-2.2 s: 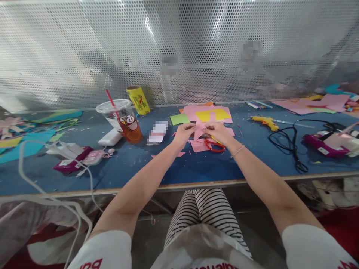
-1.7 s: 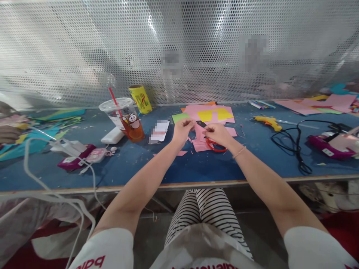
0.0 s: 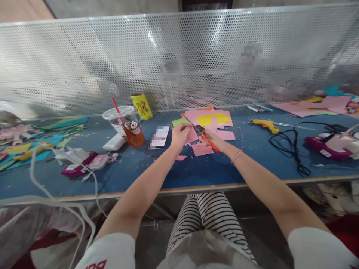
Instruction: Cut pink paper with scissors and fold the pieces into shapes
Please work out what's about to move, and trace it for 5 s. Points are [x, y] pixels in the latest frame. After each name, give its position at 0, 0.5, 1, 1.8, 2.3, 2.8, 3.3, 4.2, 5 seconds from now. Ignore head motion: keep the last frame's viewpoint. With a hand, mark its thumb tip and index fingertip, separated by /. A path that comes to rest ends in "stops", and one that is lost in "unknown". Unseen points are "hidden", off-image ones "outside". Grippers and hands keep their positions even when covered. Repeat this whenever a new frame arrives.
red and yellow handled scissors: [204, 137] [202, 136] [205, 139] [210, 144] stops
folded pink paper piece: [192, 134] [192, 134] [193, 132] [199, 132] [200, 130] [201, 133] stops
left hand: [190, 127]/[192, 127] [191, 127]/[192, 128] [192, 125]/[192, 126] [201, 133]/[201, 130] [197, 132]/[196, 128] [197, 135]/[199, 131] [196, 133]/[198, 128] [199, 129]/[197, 126] [199, 129]/[198, 129]

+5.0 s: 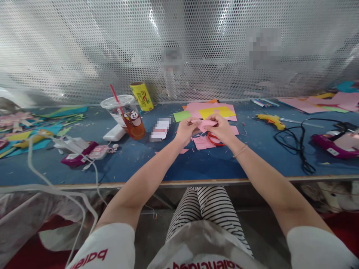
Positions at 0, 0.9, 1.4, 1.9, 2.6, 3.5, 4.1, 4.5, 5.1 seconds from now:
folded pink paper piece: [204, 126] [204, 126] [204, 126] [203, 127] [203, 126] [204, 126] [205, 124] [209, 125] [212, 126]
left hand: [202, 122]/[200, 121] [203, 123]/[201, 122] [200, 120]/[199, 120] [199, 118]/[197, 121] [198, 118]/[197, 120] [199, 119]/[197, 120] [200, 121]/[198, 120] [205, 126]/[203, 125] [208, 129]/[205, 130]
right hand: [205, 128]/[207, 121] [207, 123]/[207, 125] [207, 123]/[206, 123] [207, 123]/[206, 123] [206, 123]/[206, 123] [206, 123]/[207, 123] [208, 122]/[210, 116] [212, 118]/[212, 114] [213, 117]/[216, 118]

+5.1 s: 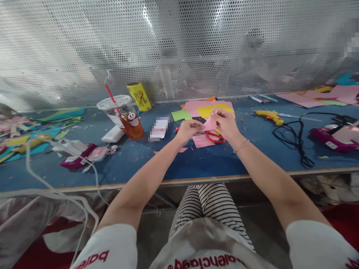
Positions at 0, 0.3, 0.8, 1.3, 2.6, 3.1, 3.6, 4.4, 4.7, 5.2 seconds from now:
folded pink paper piece: [210, 124] [211, 124] [211, 125] [212, 126] [207, 130] [207, 132] [212, 126] [211, 126] [209, 123] [202, 120]
left hand: [206, 127]/[204, 128] [207, 128]/[205, 128] [208, 130]/[205, 130] [208, 131]/[205, 130] [207, 128]/[205, 129] [207, 126]/[205, 129] [207, 131]/[206, 132] [207, 128]/[206, 126] [205, 126]/[204, 128] [202, 121]/[201, 121]
right hand: [211, 114]/[214, 116] [212, 115]/[215, 118] [212, 113]/[216, 118] [220, 107]/[214, 112] [204, 121]/[205, 125] [204, 122]/[205, 124] [212, 113]/[213, 119] [211, 114]/[211, 118] [217, 110]/[214, 114] [208, 120]/[204, 119]

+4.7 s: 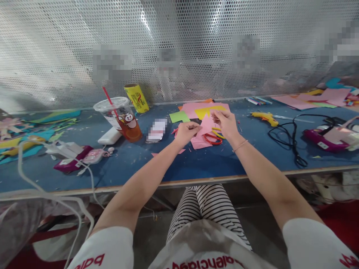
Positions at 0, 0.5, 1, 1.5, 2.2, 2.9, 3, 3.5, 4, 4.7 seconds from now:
folded pink paper piece: [206, 125] [200, 121] [198, 121] stops
left hand: [202, 128]/[201, 130] [199, 123]/[198, 122] [200, 124]/[197, 126] [202, 125]/[198, 128] [202, 124]/[197, 130] [203, 124]/[199, 129] [202, 124]/[198, 129] [196, 119]/[193, 130] [186, 115]/[192, 116] [192, 118]/[192, 126]
right hand: [214, 111]/[211, 116] [205, 122]/[202, 121] [204, 122]/[203, 117] [204, 122]/[203, 116] [202, 124]/[202, 120] stops

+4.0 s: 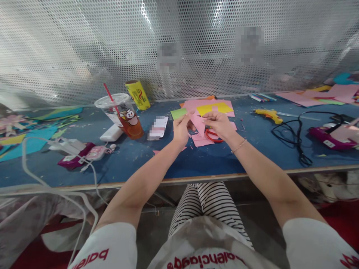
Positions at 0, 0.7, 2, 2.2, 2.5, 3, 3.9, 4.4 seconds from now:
red and yellow handled scissors: [210, 134] [210, 134] [210, 134] [210, 134] [210, 134] [210, 134] [210, 128] [205, 123]
folded pink paper piece: [198, 123] [200, 120] [202, 117] [202, 116] [209, 112] [204, 120] [184, 112] [178, 111]
left hand: [188, 112]/[194, 112] [194, 115]/[194, 123] [209, 128]/[204, 128] [209, 129]/[205, 129] [209, 136]/[207, 134] [203, 124]/[201, 124] [191, 116]/[189, 116] [188, 113]/[186, 113]
right hand: [202, 122]/[204, 118] [204, 120]/[206, 117] [208, 117]/[211, 113] [207, 117]/[210, 114] [212, 113]/[215, 111] [210, 121]/[208, 116] [211, 129]/[217, 132] [201, 128]/[205, 128]

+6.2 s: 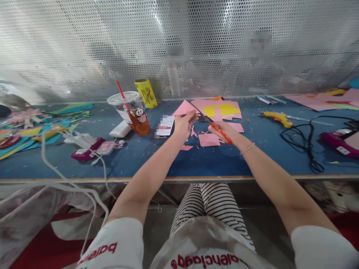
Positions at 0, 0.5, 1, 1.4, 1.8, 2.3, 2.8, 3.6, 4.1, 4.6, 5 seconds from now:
red and yellow handled scissors: [211, 123] [212, 124] [211, 123] [211, 123] [213, 123] [219, 118] [225, 113] [230, 111] [213, 123] [216, 121] [213, 122]
folded pink paper piece: [185, 108] [186, 109] [186, 109] [187, 109] [185, 109] [195, 111] [204, 112] [208, 117] [189, 107] [197, 110] [199, 112]
left hand: [195, 111]/[193, 111] [197, 113]/[196, 112] [195, 112]/[195, 113] [194, 112]/[195, 112] [193, 111]/[193, 113] [196, 112]/[198, 103] [206, 119]/[199, 103] [214, 126]/[210, 126] [198, 110]/[197, 113] [196, 116]/[198, 110] [198, 113]/[196, 106]

